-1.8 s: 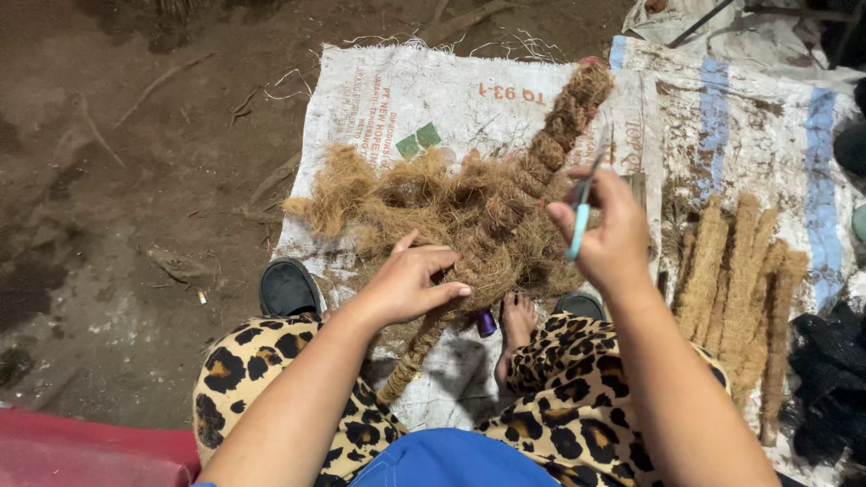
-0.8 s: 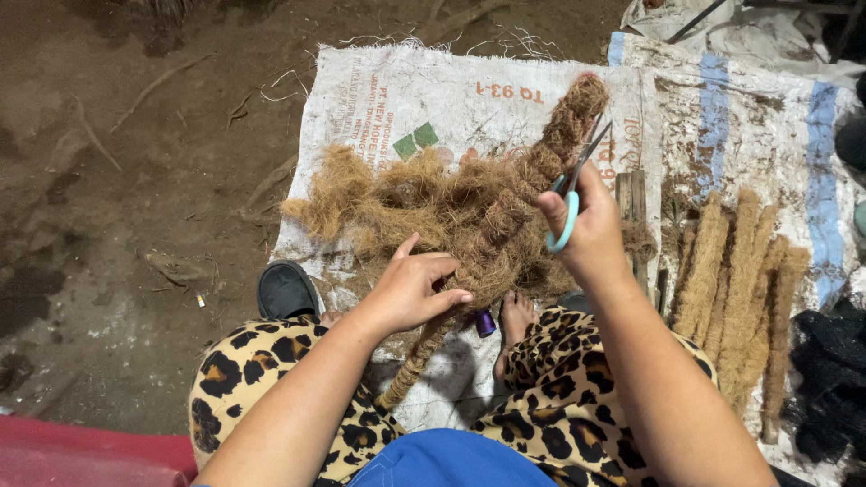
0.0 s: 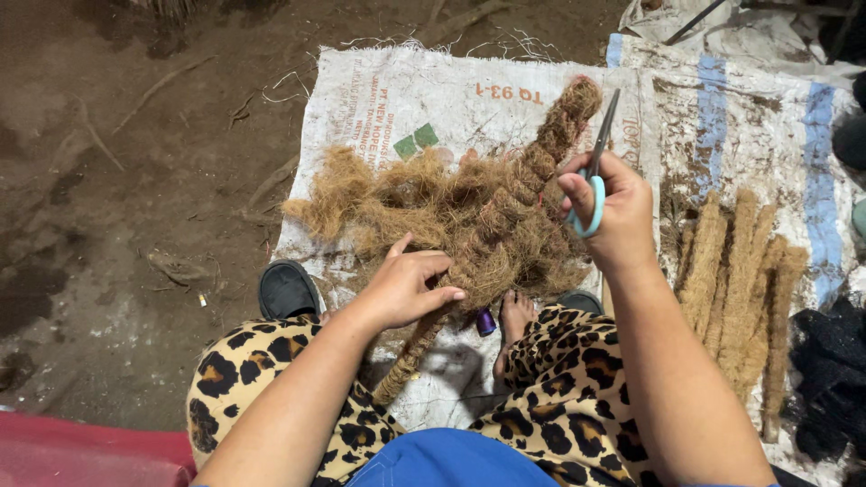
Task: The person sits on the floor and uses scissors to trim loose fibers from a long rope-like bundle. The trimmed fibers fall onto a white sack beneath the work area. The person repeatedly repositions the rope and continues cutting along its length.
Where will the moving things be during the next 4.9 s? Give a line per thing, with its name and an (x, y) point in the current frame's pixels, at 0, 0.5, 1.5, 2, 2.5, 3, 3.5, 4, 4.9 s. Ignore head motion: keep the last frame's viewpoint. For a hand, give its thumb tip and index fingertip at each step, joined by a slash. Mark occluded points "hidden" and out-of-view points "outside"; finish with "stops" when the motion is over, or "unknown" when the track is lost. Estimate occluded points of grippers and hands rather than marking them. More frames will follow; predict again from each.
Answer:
coir rope-wrapped pole: (489, 230) (488, 228) (483, 223) (490, 224) (486, 228) (487, 225) (467, 206) stops
scissors with light blue handles: (594, 170) (562, 190) (557, 192) (583, 177) (574, 162) (571, 161) (533, 216) (544, 182) (529, 186)
left hand: (460, 298)/(451, 268) (462, 298)/(451, 265) (465, 295)/(448, 260) (464, 299)/(455, 270) (467, 300)/(456, 278) (466, 300)/(455, 267) (455, 283)/(433, 277) (456, 280)/(439, 273) (457, 277)/(458, 269)
right hand: (562, 179)/(567, 175) (536, 196)/(540, 191) (505, 205)/(552, 174) (536, 183)/(592, 148) (543, 167)/(586, 147) (533, 162)/(579, 148) (507, 212)/(533, 184) (512, 180)/(552, 173) (494, 197)/(538, 154)

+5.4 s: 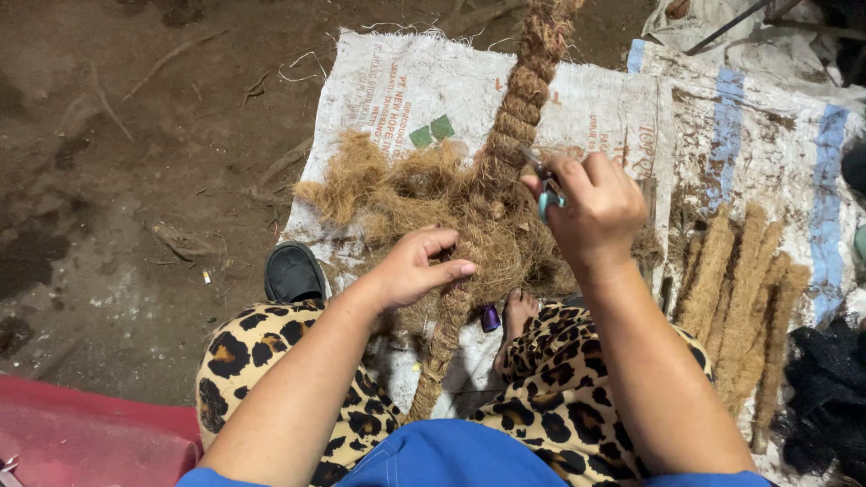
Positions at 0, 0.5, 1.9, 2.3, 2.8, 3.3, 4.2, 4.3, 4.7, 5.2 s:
coir rope-wrapped pole: (490, 198) (494, 204) (471, 203) (468, 207) (485, 195) (490, 195) (477, 193) stops
scissors with light blue handles: (547, 180) (562, 188) (486, 241) (487, 249) (500, 252) (500, 259) (490, 251) (489, 253) stops
left hand: (475, 268)/(468, 265) (480, 266)/(474, 255) (478, 231)/(457, 232) (472, 237)/(470, 228) (487, 243)/(477, 248) (485, 248)/(468, 250) (477, 240)/(469, 243) (480, 240)/(453, 247) (482, 243)/(455, 250) (480, 247)/(468, 248)
right hand: (524, 179)/(557, 165) (526, 180)/(564, 165) (649, 206)/(693, 190) (513, 309)/(526, 285) (522, 311)/(528, 296) (521, 331)/(526, 315) (516, 340)/(526, 316) (519, 336)/(529, 315) stops

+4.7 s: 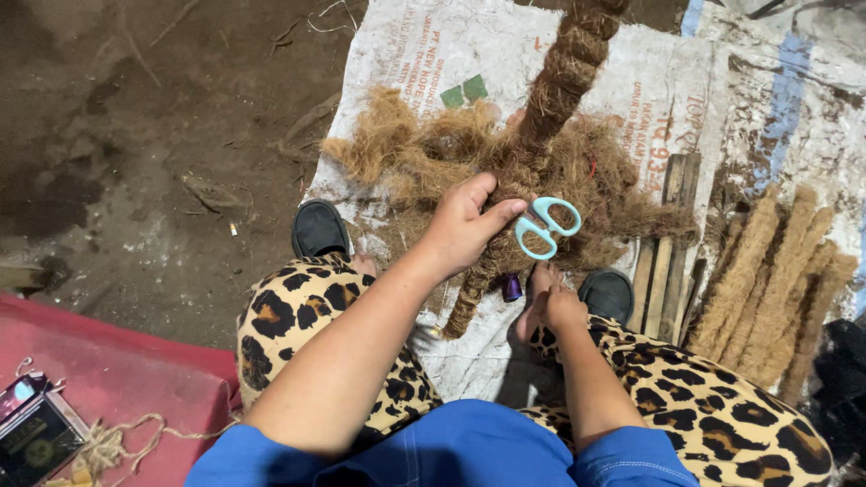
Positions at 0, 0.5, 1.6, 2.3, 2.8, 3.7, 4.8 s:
coir rope-wrapped pole: (528, 153) (527, 154) (504, 141) (496, 122) (534, 124) (539, 147) (556, 150)
scissors with light blue handles: (530, 219) (529, 221) (519, 188) (584, 146) (623, 103) (643, 113) (676, 91)
left hand: (524, 205)/(494, 211) (521, 208)/(508, 209) (513, 172)/(482, 184) (497, 173)/(495, 165) (509, 211)/(485, 214) (518, 222)/(489, 199) (523, 231)/(499, 200)
right hand: (544, 307)/(554, 287) (542, 307)/(559, 286) (548, 216)/(557, 202) (586, 171)/(596, 132) (625, 129)/(678, 81) (646, 134)/(682, 104) (672, 120)/(719, 79)

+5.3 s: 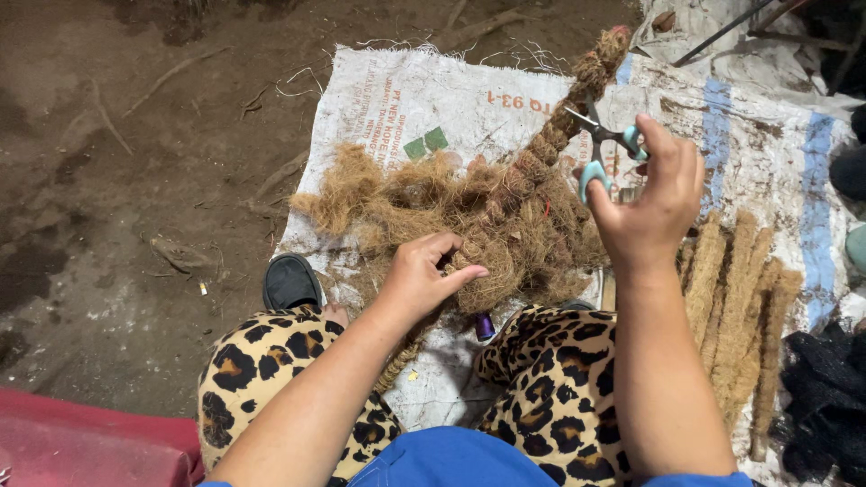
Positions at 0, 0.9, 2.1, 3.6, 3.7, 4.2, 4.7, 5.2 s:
coir rope-wrapped pole: (507, 200) (486, 199) (498, 206) (508, 217) (507, 219) (483, 203) (492, 222) (486, 222)
scissors with light blue handles: (602, 141) (605, 158) (611, 157) (623, 143) (624, 143) (625, 154) (604, 143) (592, 150)
left hand: (482, 276)/(460, 245) (469, 253)/(470, 250) (465, 260)/(479, 276) (455, 270)/(471, 260) (456, 270)/(472, 269) (466, 263)/(457, 225) (463, 272)/(472, 275) (453, 272)/(478, 287)
right hand: (608, 168)/(638, 130) (603, 171)/(628, 146) (591, 157)/(622, 144) (575, 166)/(639, 125) (574, 165)/(638, 127) (570, 169)/(624, 132) (570, 144)/(602, 126) (552, 150)/(594, 130)

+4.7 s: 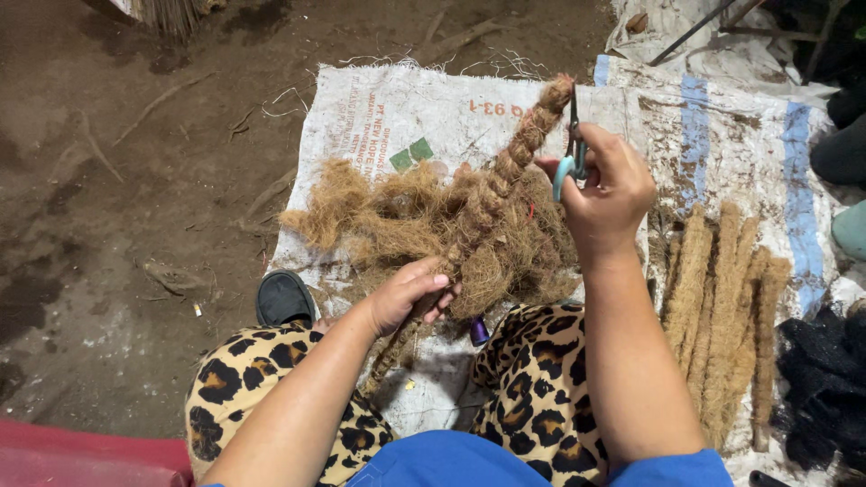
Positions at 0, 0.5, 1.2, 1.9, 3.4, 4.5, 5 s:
scissors with light blue handles: (572, 146) (560, 153) (574, 151) (574, 157) (554, 150) stops
left hand: (447, 277)/(457, 280) (436, 278)/(462, 292) (439, 265)/(442, 246) (435, 259)/(444, 247) (444, 261)/(450, 265) (440, 260)/(458, 251) (437, 254)/(453, 245)
right hand: (539, 148)/(570, 130) (522, 155)/(561, 134) (537, 160)/(570, 137) (535, 163)/(583, 135) (537, 161)/(572, 126) (529, 155)/(562, 128) (519, 165)/(566, 120)

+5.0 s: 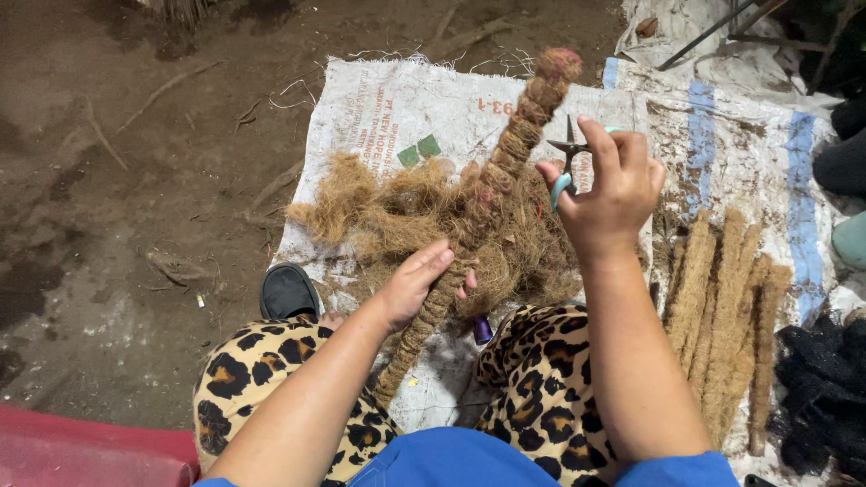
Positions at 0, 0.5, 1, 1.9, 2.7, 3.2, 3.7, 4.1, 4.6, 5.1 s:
coir rope-wrapped pole: (476, 221) (479, 222) (485, 223) (465, 238) (463, 239) (466, 253) (469, 245) (468, 242) (453, 242) (448, 238)
scissors with light blue handles: (574, 152) (574, 155) (592, 164) (538, 186) (533, 187) (552, 172) (555, 173) (556, 174) (547, 178) (528, 186)
left hand: (449, 251)/(464, 243) (452, 254)/(457, 238) (463, 267)/(462, 253) (458, 266)/(456, 231) (465, 263)/(447, 233) (471, 271)/(452, 239) (472, 270)/(449, 235) (469, 267)/(449, 236) (463, 264)/(440, 232) (462, 256)/(435, 226)
right hand: (535, 164)/(586, 120) (540, 158)/(581, 142) (547, 163)/(587, 144) (500, 208)/(520, 174) (505, 179)/(531, 165) (532, 167)/(560, 151) (533, 185)/(566, 159) (533, 189)/(569, 159) (522, 189)/(557, 161) (510, 203)/(540, 170)

